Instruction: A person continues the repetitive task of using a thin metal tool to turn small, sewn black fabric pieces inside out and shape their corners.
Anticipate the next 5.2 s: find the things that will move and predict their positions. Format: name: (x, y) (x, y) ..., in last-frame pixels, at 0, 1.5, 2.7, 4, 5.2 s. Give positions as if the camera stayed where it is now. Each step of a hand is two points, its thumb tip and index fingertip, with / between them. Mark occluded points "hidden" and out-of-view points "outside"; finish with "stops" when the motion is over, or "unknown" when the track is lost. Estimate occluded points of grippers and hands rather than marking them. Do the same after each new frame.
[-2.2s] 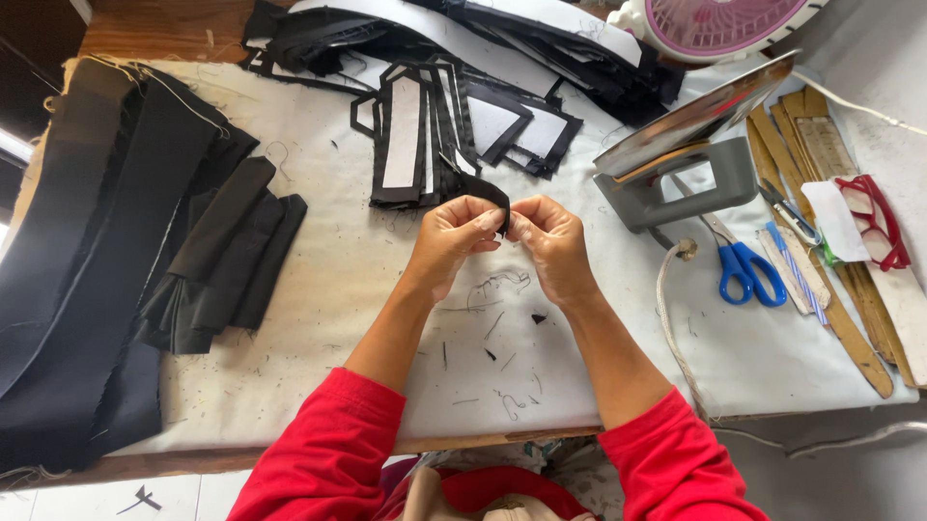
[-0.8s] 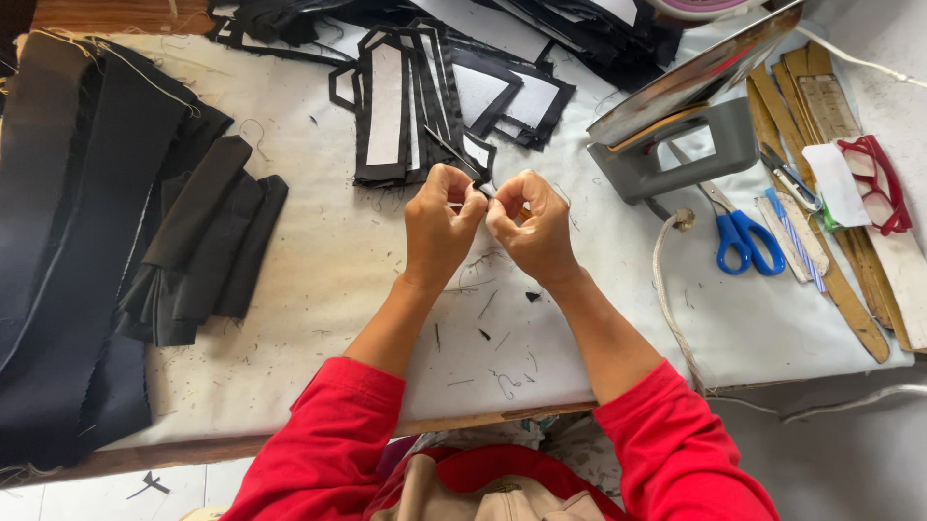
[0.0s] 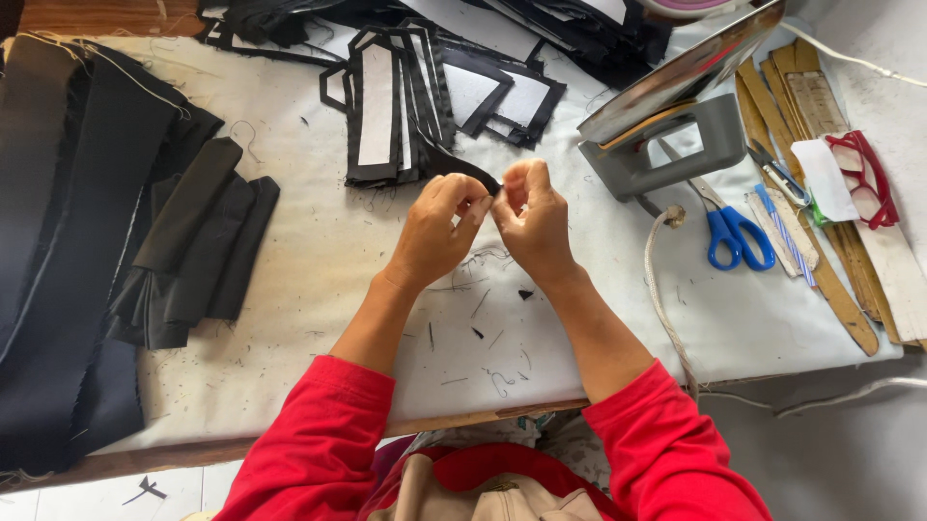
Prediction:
black sewn fabric tab: (466, 169) (331, 120) (525, 3) (577, 81) (538, 107)
orange-handled screwdriver: hidden (432, 194) (483, 231) stops
left hand: (488, 207)/(485, 211) (363, 132)/(368, 132) (498, 132)/(462, 77) (499, 137)/(486, 61) (534, 153)/(524, 134)
right hand: (501, 202)/(508, 190) (465, 230)/(449, 228) (502, 96)/(496, 101) (538, 118)/(503, 95) (542, 134)/(530, 87)

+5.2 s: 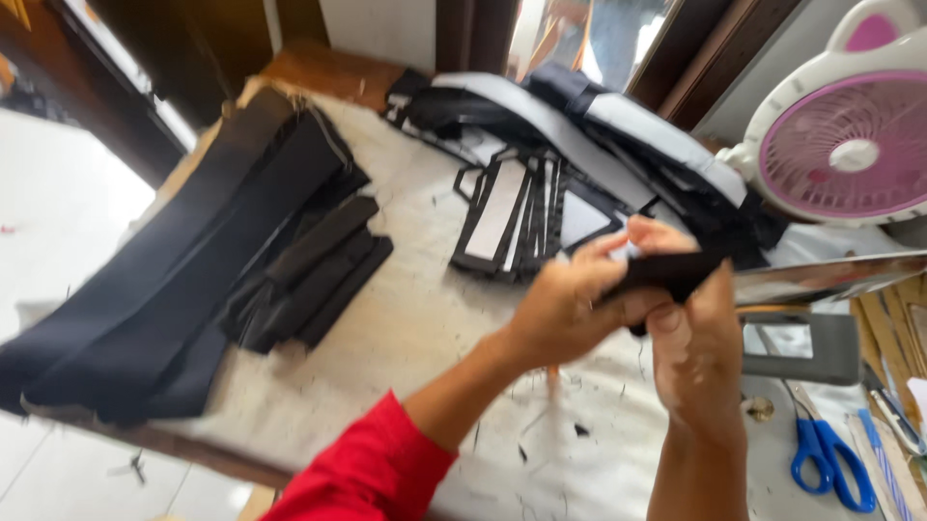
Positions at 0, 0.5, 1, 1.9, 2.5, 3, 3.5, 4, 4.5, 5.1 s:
black sewn fabric tab: (666, 275) (666, 261) (624, 272) (653, 301) (589, 261) (549, 278) (546, 265) (539, 255) (566, 252) (577, 234)
orange-handled screwdriver: (553, 373) (553, 373) (553, 373) (553, 373) (557, 381) (561, 387) (554, 364) (557, 360) (580, 336) (583, 336)
left hand: (648, 312)/(644, 291) (638, 320)/(605, 314) (633, 263)/(657, 240) (616, 340)/(620, 320) (596, 291)/(613, 287) (560, 270)/(558, 278) (557, 254)/(558, 262) (543, 240)/(547, 244) (580, 272)/(582, 269) (590, 281)/(589, 281)
right hand: (667, 302)/(664, 257) (651, 286)/(601, 275) (603, 300)/(570, 283) (658, 320)/(676, 273) (562, 321)/(559, 313) (556, 346)/(536, 349) (552, 338)/(529, 335) (555, 333)/(538, 352) (589, 330)/(588, 318) (584, 327)/(571, 318)

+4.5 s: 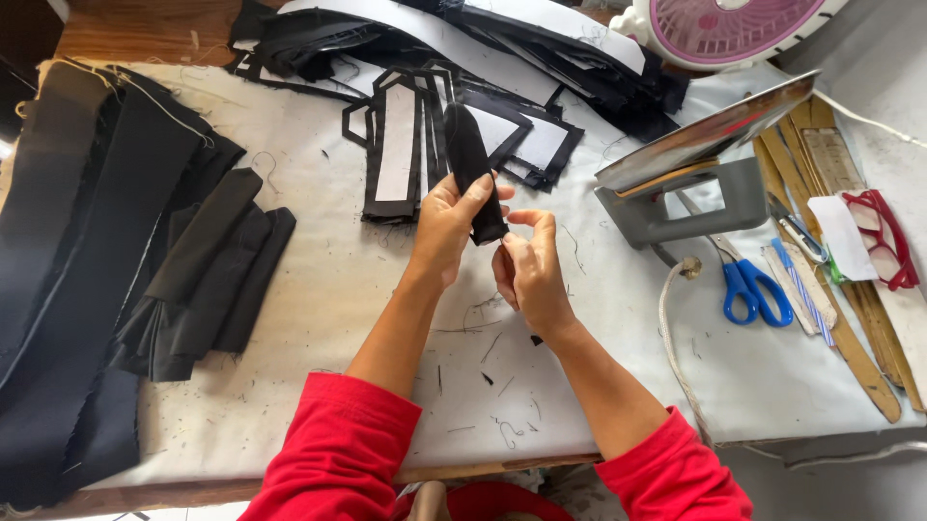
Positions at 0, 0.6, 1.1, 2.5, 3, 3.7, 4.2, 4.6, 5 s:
black sewn fabric tab: (472, 169) (476, 147) (494, 148) (439, 122) (432, 182) (434, 177) (449, 175) (446, 185) (448, 191)
orange-handled screwdriver: (504, 253) (507, 251) (509, 270) (480, 246) (476, 259) (490, 251) (499, 254) stops
left hand: (491, 187)/(493, 182) (502, 193)/(503, 193) (515, 203)/(518, 202) (470, 164)/(469, 165) (423, 149)/(426, 160) (414, 149)/(439, 163) (430, 163)/(453, 174) (449, 162)/(449, 173) (447, 161)/(444, 172)
right hand: (515, 244)/(512, 231) (510, 241)/(496, 236) (495, 242)/(490, 235) (482, 250)/(461, 247) (476, 267)/(462, 273) (492, 249)/(488, 249) (500, 242)/(498, 249) (500, 244)/(500, 249) (499, 251)/(502, 253)

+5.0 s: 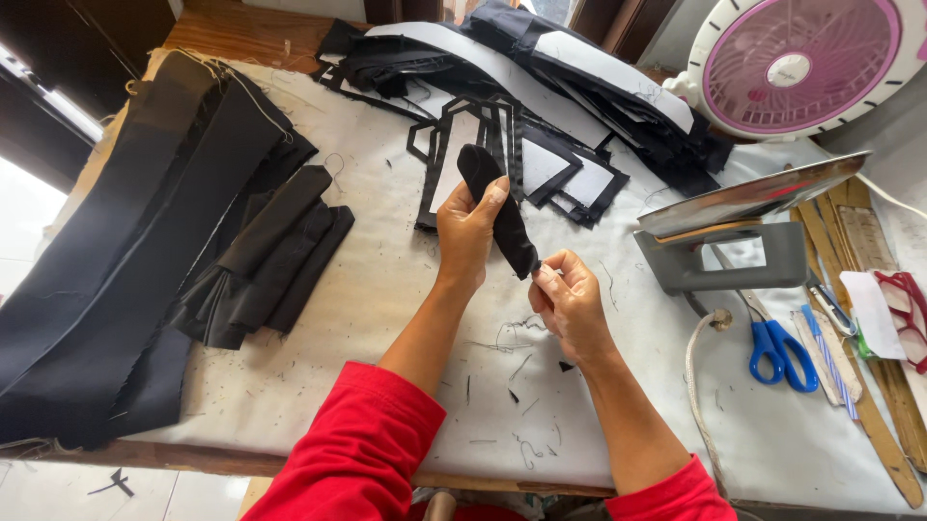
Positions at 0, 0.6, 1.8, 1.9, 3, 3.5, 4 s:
black sewn fabric tab: (501, 213) (494, 202) (494, 215) (497, 215) (387, 158) (530, 256) (482, 317)
orange-handled screwdriver: (540, 278) (547, 280) (539, 275) (541, 276) (556, 262) (529, 246) (529, 246)
left hand: (505, 185)/(500, 194) (463, 172)/(493, 168) (489, 174)/(484, 185) (493, 175)/(487, 187) (337, 146)/(346, 130) (543, 221)/(558, 190) (519, 308)/(535, 284)
right hand: (539, 276)/(542, 278) (548, 267)/(548, 276) (542, 275)/(545, 283) (543, 275)/(546, 284) (585, 282)/(595, 293) (532, 271)/(565, 240) (540, 269)/(533, 264)

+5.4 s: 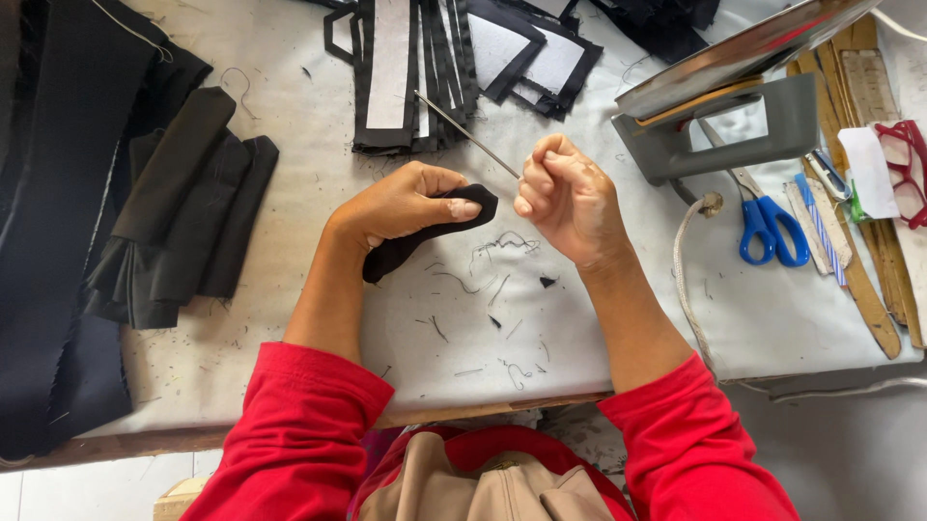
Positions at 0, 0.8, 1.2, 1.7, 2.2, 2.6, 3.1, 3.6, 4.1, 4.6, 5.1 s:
black sewn fabric tab: (427, 232) (439, 241) (520, 101) (401, 110) (417, 106) (415, 104) (432, 114) (424, 114) (412, 106) (406, 110) (419, 121)
left hand: (481, 224)/(475, 226) (478, 251)/(484, 198) (378, 115)/(472, 109) (428, 107)/(447, 100) (454, 114)/(472, 107) (460, 118)/(476, 111) (481, 129)/(491, 120) (465, 123)/(478, 115) (455, 112)/(471, 105) (437, 108)/(456, 102) (457, 116)/(471, 117)
right hand: (548, 163)/(540, 162) (515, 172)/(508, 181) (546, 157)/(549, 170) (490, 200)/(478, 215) (541, 167)/(537, 138) (500, 190)/(488, 190) (501, 184)/(500, 191) (500, 187)/(499, 181) (505, 188)/(498, 158) (543, 167)/(528, 171) (537, 181)/(536, 197)

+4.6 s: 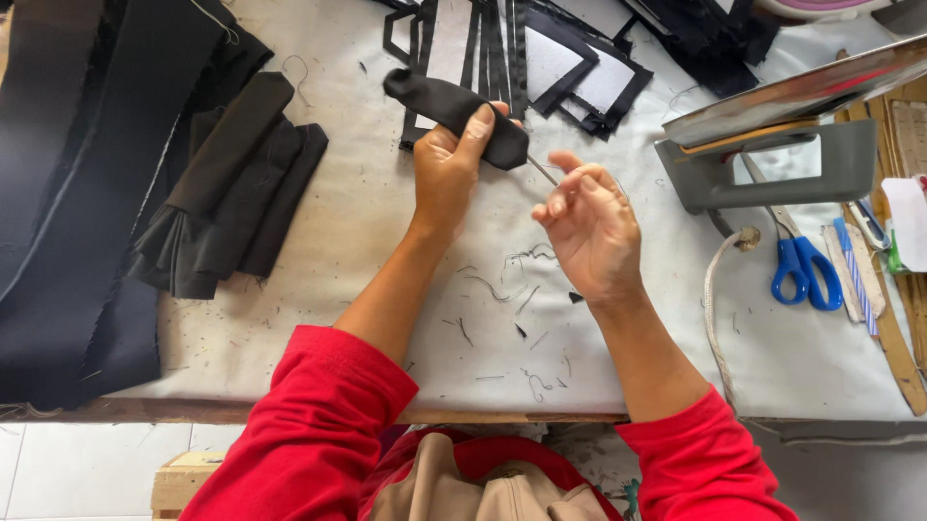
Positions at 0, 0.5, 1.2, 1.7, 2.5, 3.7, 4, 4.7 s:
black sewn fabric tab: (456, 114) (466, 127) (578, 179) (545, 211) (503, 191) hidden hidden hidden
orange-handled screwdriver: (546, 174) (546, 174) (546, 174) (546, 174) (546, 174) (562, 170) (560, 173) (587, 218)
black fabric tab with white interfacing: (446, 46) (446, 46) (446, 46) (446, 46) (446, 46) (446, 46) (442, 66) (464, 83)
left hand: (488, 116)/(506, 112) (505, 126)/(518, 128) (567, 219)/(563, 219) (484, 257)/(488, 228) (472, 259)/(473, 258) (443, 110)/(424, 87) (422, 129)/(410, 124) (448, 106)/(446, 106)
right hand: (585, 184)/(570, 187) (577, 198)/(574, 213) (619, 169)/(623, 169) (585, 165)/(594, 166) (598, 165)/(590, 154) (565, 197)/(570, 182) (556, 189)/(568, 170) (527, 140)/(527, 151)

